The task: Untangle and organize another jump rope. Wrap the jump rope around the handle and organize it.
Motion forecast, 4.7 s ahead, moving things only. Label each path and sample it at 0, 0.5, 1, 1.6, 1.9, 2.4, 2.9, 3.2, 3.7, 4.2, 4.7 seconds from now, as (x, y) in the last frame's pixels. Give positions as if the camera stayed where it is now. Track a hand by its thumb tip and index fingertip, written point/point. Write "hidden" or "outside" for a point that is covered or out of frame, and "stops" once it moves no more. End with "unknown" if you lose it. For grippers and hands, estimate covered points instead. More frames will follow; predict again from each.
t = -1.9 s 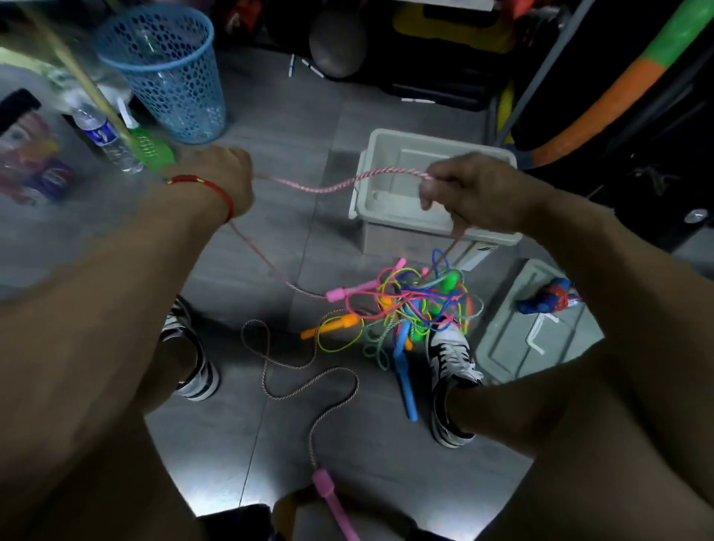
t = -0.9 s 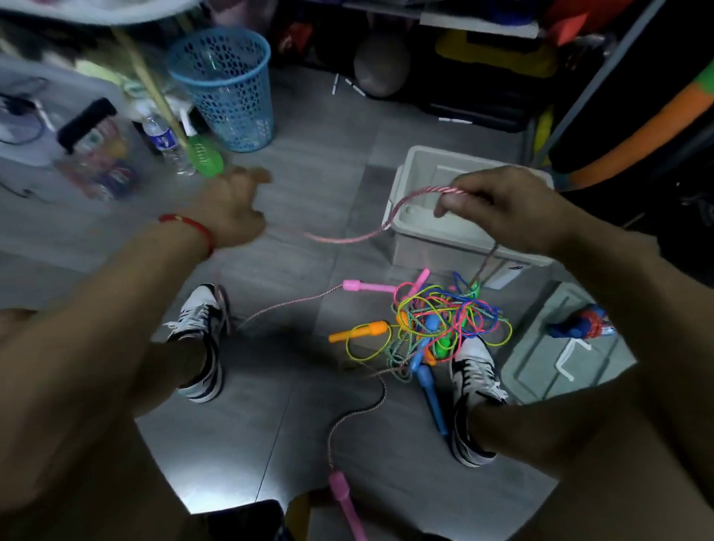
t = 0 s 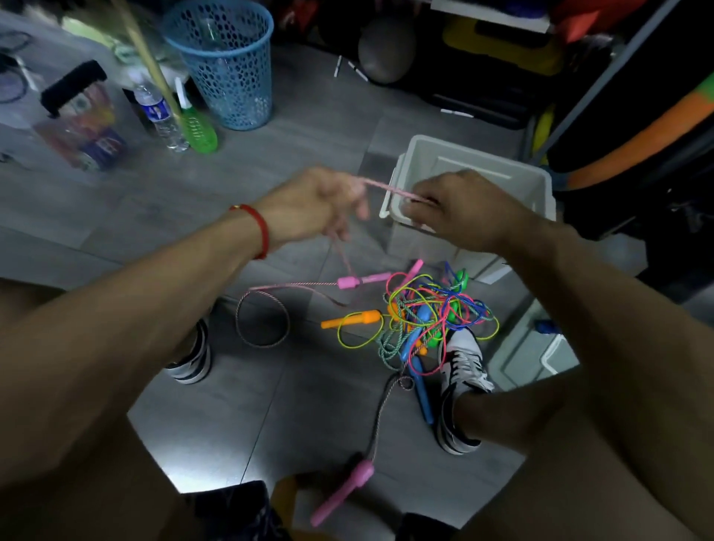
pink-handled jump rope with striped cord: (385, 187) (389, 199) (366, 225) (381, 158) (392, 222) (397, 223) (463, 245) (421, 180) (312, 294) (243, 270) (293, 276)
tangled bunch of multicolored jump ropes: (426, 315) (426, 315) (426, 315) (426, 315) (426, 315) (401, 312) (408, 327) (398, 332) stops
left hand: (361, 188)/(362, 218) (397, 242)/(395, 216) (286, 223)/(281, 202) (323, 147)/(332, 161) (368, 241)/(365, 212) (402, 273)/(399, 262) (432, 308)/(418, 297) (370, 196)/(359, 209) (303, 257)/(341, 304) (250, 256)/(245, 262) (280, 260)/(284, 263)
right hand: (403, 200)/(419, 220) (396, 200)/(403, 221) (451, 208)/(467, 232) (466, 232)/(463, 242) (420, 213)/(449, 214) (404, 225)/(415, 222) (509, 159)/(515, 184) (482, 167)/(490, 198) (330, 195)/(323, 209) (341, 230)/(337, 241) (371, 272)/(371, 265)

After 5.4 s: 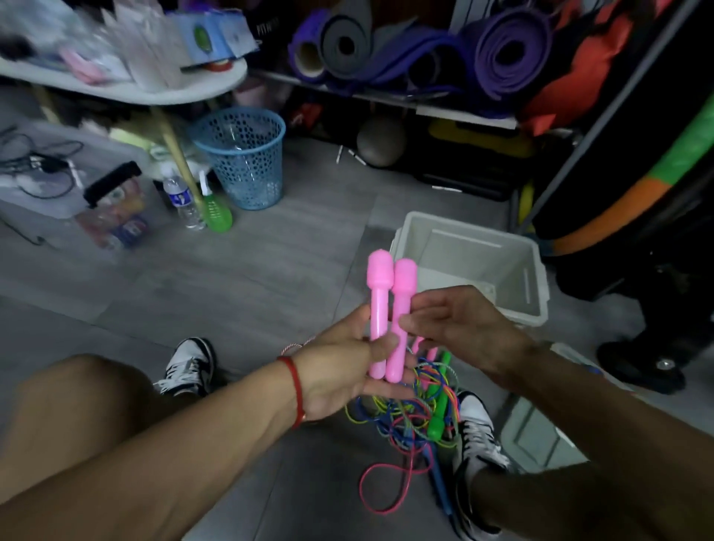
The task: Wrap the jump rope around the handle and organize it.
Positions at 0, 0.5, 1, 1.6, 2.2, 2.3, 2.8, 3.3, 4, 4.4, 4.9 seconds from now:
pink-handled jump rope with striped cord: (390, 312) (404, 326) (356, 252) (333, 249) (358, 346) (377, 366) (379, 318) (338, 298) (359, 331) (407, 382) (388, 351)
left hand: (399, 337)/(408, 311) (398, 362)/(412, 355) (379, 285)/(382, 279) (353, 277)/(348, 251) (348, 375)/(347, 365) (357, 391)/(358, 382) (362, 365)/(378, 351) (328, 325)/(322, 307) (349, 352)/(346, 352) (375, 384)/(377, 384) (346, 349)/(359, 341)
right hand: (399, 325)/(395, 321) (399, 262)/(403, 286) (404, 252)/(402, 278) (392, 284)/(400, 301) (378, 342)/(382, 318) (374, 350)/(370, 319) (397, 337)/(391, 333) (384, 338)/(386, 359) (406, 339)/(400, 341) (406, 343)/(412, 334) (419, 330)/(434, 343)

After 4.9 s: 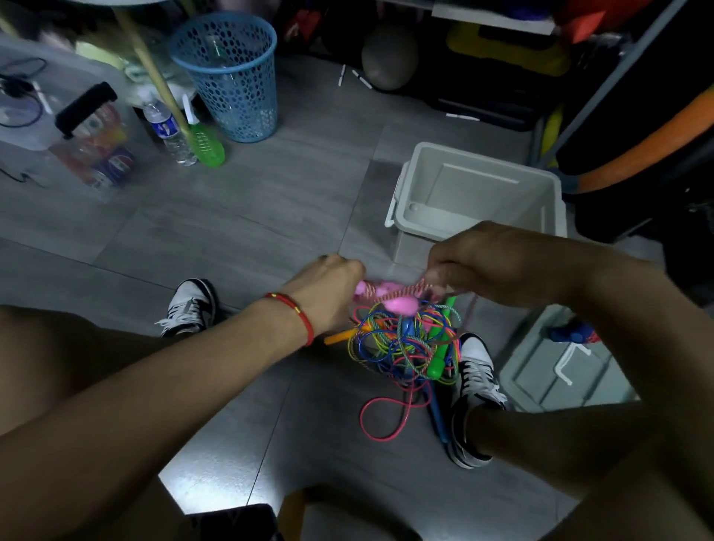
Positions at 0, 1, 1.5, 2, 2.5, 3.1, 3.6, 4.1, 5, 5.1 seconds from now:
pink-handled jump rope with striped cord: (388, 296) (442, 324) (355, 227) (394, 218) (378, 196) (362, 199) (367, 195) (355, 194) (390, 293) (394, 294)
left hand: (344, 293)/(358, 284) (399, 325)/(427, 268) (339, 265)/(352, 246) (361, 250)/(371, 213) (364, 211)/(364, 188) (371, 228)/(375, 208) (377, 223)/(365, 210) (364, 228)/(354, 202) (379, 302)/(374, 284) (391, 308)/(375, 294)
right hand: (423, 273)/(438, 288) (408, 265)/(411, 265) (399, 260)/(402, 291) (378, 221)/(401, 271) (393, 200)/(389, 206) (380, 203)/(373, 222) (382, 218)/(400, 249) (375, 215)/(383, 247) (379, 273)/(387, 263) (383, 276)/(391, 263)

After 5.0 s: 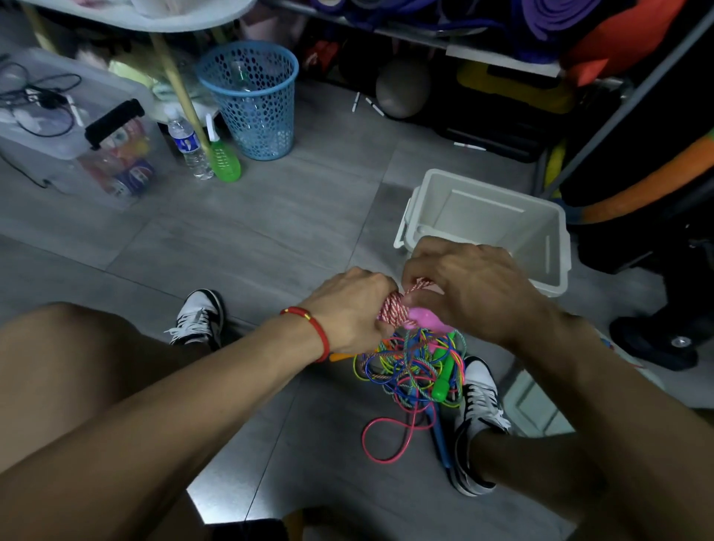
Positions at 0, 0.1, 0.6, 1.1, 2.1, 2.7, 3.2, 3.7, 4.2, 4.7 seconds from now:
pink-handled jump rope with striped cord: (406, 312) (410, 314) (420, 321) (367, 243) (415, 324) (404, 273) (378, 252) (393, 238) (413, 229) (390, 216)
left hand: (395, 321)/(390, 303) (407, 327)/(391, 313) (420, 343)/(409, 308) (376, 250)/(373, 251) (409, 335)/(395, 317) (413, 293)/(418, 285) (380, 246)/(376, 265) (401, 246)/(388, 237) (385, 216)/(388, 199) (387, 231)/(399, 238)
right hand: (398, 293)/(405, 284) (401, 296)/(408, 284) (426, 285)/(421, 282) (396, 277)/(380, 289) (407, 299)/(418, 291) (430, 286)/(425, 302) (414, 273)/(407, 293) (411, 260)/(402, 285) (424, 221)/(411, 240) (404, 217)/(402, 241)

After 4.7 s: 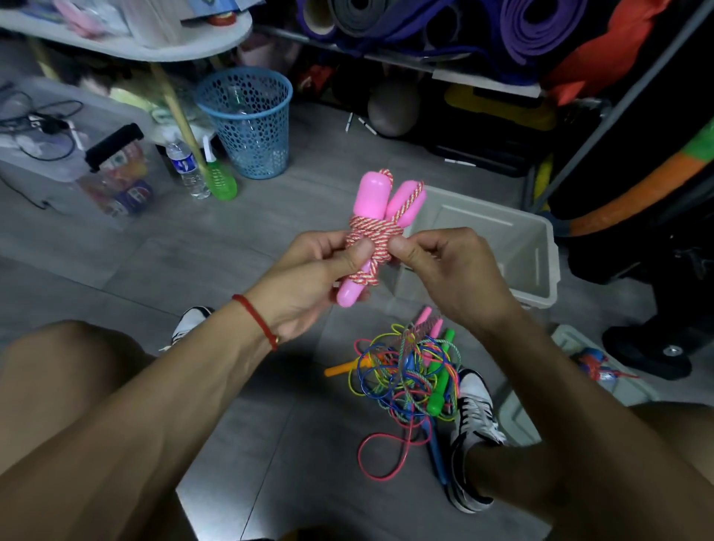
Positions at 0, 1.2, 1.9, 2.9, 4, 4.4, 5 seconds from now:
pink-handled jump rope with striped cord: (375, 234) (396, 227) (373, 236) (394, 225) (382, 220) (378, 232) (360, 212)
left hand: (372, 249)/(384, 255) (386, 248)/(398, 256) (378, 261)/(372, 255) (381, 243)/(393, 233) (363, 221)/(357, 209) (368, 235)/(386, 250) (360, 230)/(353, 205)
right hand: (388, 236)/(387, 258) (408, 234)/(396, 250) (404, 256)/(393, 275) (385, 240)/(375, 244) (382, 235)/(380, 234) (372, 254)/(374, 254) (371, 248)/(366, 283)

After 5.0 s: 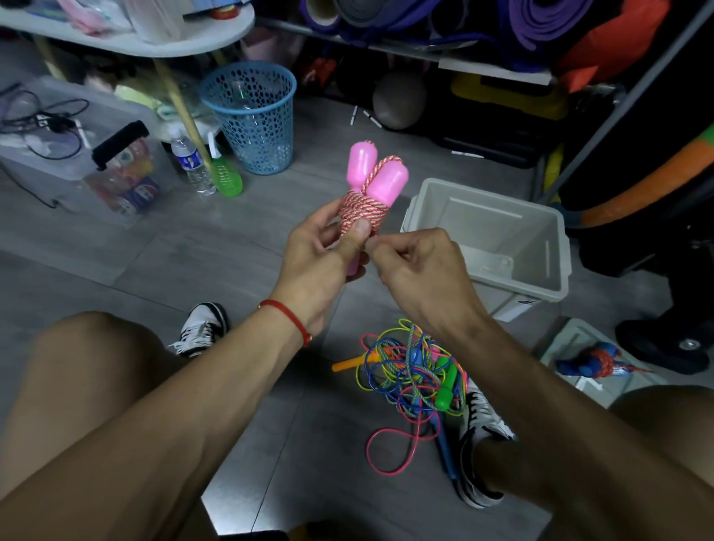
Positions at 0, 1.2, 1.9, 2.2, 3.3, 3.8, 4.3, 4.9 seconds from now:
pink-handled jump rope with striped cord: (366, 204) (374, 211) (391, 202) (386, 211) (409, 198) (406, 206) (380, 216) (381, 223)
left hand: (366, 223)/(358, 198) (362, 241)/(356, 235) (367, 227)/(375, 225) (379, 242)/(383, 229) (393, 242)/(385, 200) (381, 242)/(390, 244) (375, 235)/(360, 230) (377, 248)/(356, 229)
right hand: (377, 241)/(372, 276) (374, 234)/(388, 266) (386, 213)/(389, 244) (385, 217)/(390, 253) (389, 211)/(395, 247) (383, 245)/(394, 255) (382, 242)/(388, 250) (380, 256)/(386, 247)

